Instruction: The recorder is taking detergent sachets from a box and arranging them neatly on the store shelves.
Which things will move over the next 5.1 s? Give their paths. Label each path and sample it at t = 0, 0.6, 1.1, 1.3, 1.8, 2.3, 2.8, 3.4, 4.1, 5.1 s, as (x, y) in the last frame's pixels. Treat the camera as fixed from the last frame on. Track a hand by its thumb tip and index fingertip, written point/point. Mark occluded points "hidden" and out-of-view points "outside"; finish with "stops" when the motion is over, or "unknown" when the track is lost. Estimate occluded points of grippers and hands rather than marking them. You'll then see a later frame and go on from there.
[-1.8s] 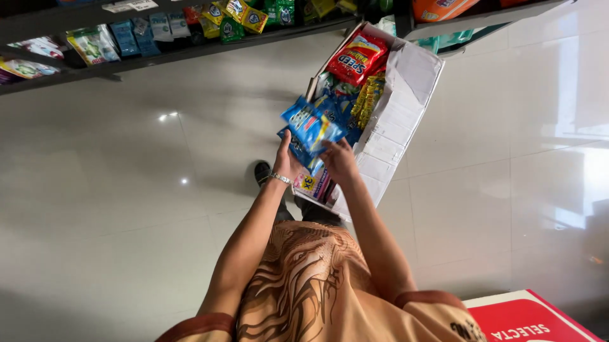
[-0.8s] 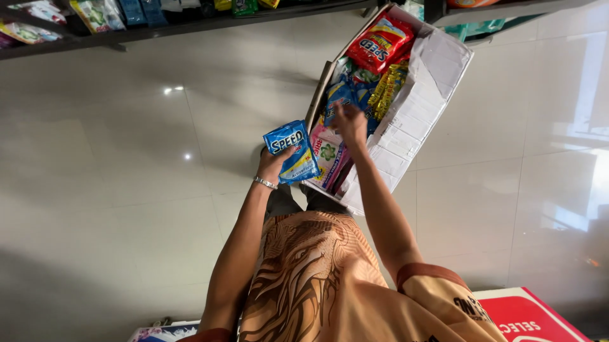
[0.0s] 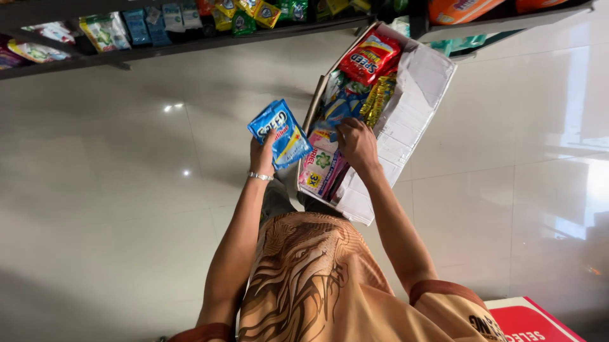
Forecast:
stack of blue Speed detergent sachets: (281, 133) (307, 151) (289, 156) (286, 158) (287, 131) (317, 173) (315, 174) (299, 166) (295, 129) (308, 161)
blue Speed detergent sachet: hidden hidden (336, 120) (337, 122) (339, 174) (316, 169) hidden hidden hidden hidden
blue Speed detergent sachet: hidden hidden hidden hidden hidden hidden hidden hidden (348, 135) (307, 155)
left hand: (272, 130)/(273, 126) (293, 129)/(307, 127) (285, 146)/(285, 145) (284, 151)/(284, 149) (282, 123)/(278, 119) (310, 154)/(314, 138) (320, 170)/(320, 152) (304, 162)/(304, 155) (299, 126)/(298, 121) (301, 153)/(310, 148)
right hand: (337, 132)/(337, 127) (306, 129)/(310, 119) (336, 137)/(335, 117) (342, 127)/(339, 119) (344, 168)/(335, 174) (313, 135)/(308, 124) (296, 133)/(302, 123) (350, 131)/(354, 112) (358, 119)/(356, 119) (332, 131)/(313, 142)

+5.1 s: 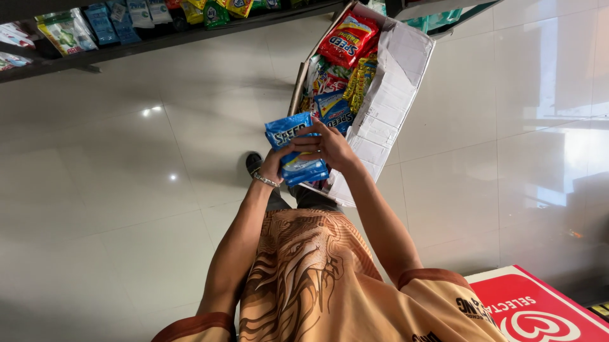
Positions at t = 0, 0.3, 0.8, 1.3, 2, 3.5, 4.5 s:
stack of blue Speed detergent sachets: (297, 150) (301, 151) (286, 152) (301, 137) (283, 154) (294, 161) (287, 138)
blue Speed detergent sachet: (335, 112) (335, 112) (325, 112) (305, 128) hidden hidden hidden
left hand: (289, 143)/(298, 137) (298, 152)/(304, 142) (284, 152)/(285, 145) (301, 138)/(294, 123) (276, 158)/(281, 150) (285, 164)/(291, 153) (278, 141)/(277, 132)
right hand: (319, 117)/(300, 131) (330, 105)/(324, 120) (334, 113)/(336, 114) (321, 122)/(311, 130) (338, 134)/(343, 134) (324, 128)/(327, 117) (330, 160)/(327, 151)

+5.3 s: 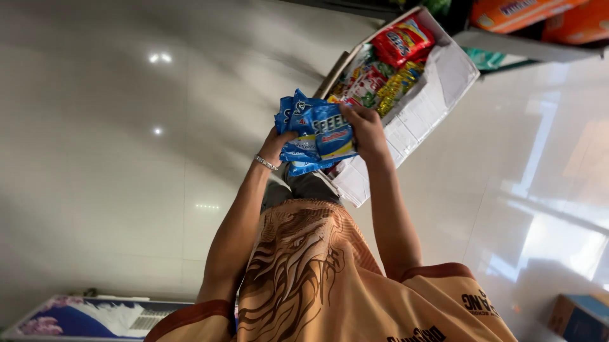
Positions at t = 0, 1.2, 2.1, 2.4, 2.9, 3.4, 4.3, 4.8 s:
stack of blue Speed detergent sachets: (306, 133) (290, 321) outside outside outside outside outside outside
left hand: (298, 134)/(300, 122) (275, 336)/(276, 319) outside outside outside outside outside outside
right hand: (344, 105)/(337, 112) (300, 338)/(280, 305) outside outside outside outside outside outside

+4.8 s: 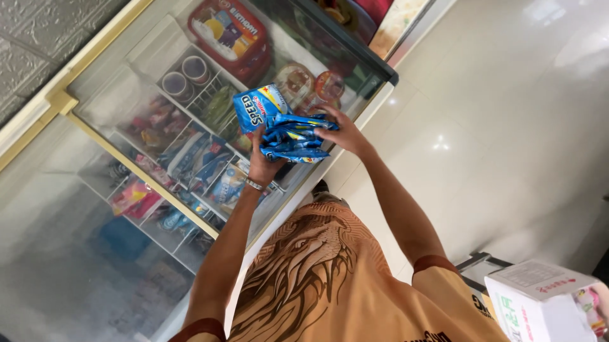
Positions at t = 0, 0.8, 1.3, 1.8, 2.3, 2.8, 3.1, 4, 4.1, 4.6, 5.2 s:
stack of blue Speed detergent sachets: (287, 131) (287, 131) (283, 132) (279, 124) (276, 124) (276, 126) (277, 128) (279, 126) stops
left hand: (292, 159)/(261, 124) (290, 168)/(277, 134) (288, 172)/(259, 128) (275, 159)/(258, 142) (271, 160)/(251, 145) (259, 161)/(243, 151) (259, 160)/(248, 153) (257, 159)/(249, 157) (265, 164)/(245, 151) (267, 161)/(257, 154) (261, 144)/(252, 139)
right hand: (315, 137)/(316, 108) (306, 171)/(310, 119) (304, 172)/(312, 111) (301, 160)/(310, 121) (290, 150)/(288, 130) (293, 158)/(295, 138) (296, 150)/(293, 144) (305, 146)/(303, 140) (305, 145)/(308, 129) (305, 151)/(305, 146) (301, 139)/(305, 129)

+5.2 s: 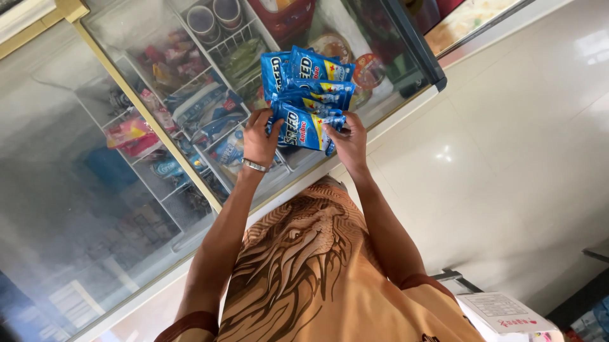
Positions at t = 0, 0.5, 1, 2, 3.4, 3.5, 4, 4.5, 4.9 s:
stack of blue Speed detergent sachets: (307, 103) (307, 100) (310, 99) (314, 104) (311, 96) (310, 105) (301, 119) (288, 125) (309, 137)
left hand: (280, 120)/(273, 111) (283, 129)/(279, 122) (294, 120)/(287, 108) (295, 120)/(293, 109) (291, 102)/(281, 80) (289, 120)/(277, 101) (277, 130)/(273, 121) (260, 128)/(256, 117) (285, 127)/(286, 116)
right hand: (325, 125)/(332, 116) (326, 126)/(334, 113) (334, 120)/(341, 113) (337, 124)/(342, 114) (330, 108)/(341, 86) (327, 128)/(341, 98) (311, 85)/(303, 57) (280, 72)/(281, 50) (329, 113)/(330, 95)

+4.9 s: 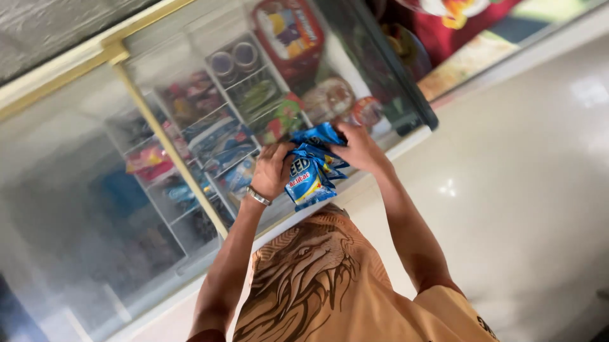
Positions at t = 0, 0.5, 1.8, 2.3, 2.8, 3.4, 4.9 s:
stack of blue Speed detergent sachets: (313, 166) (427, 224) outside outside outside outside outside
left hand: (292, 157)/(293, 147) (435, 192)/(444, 186) outside outside outside outside outside
right hand: (332, 146)/(333, 130) (428, 229)/(456, 202) outside outside outside outside outside

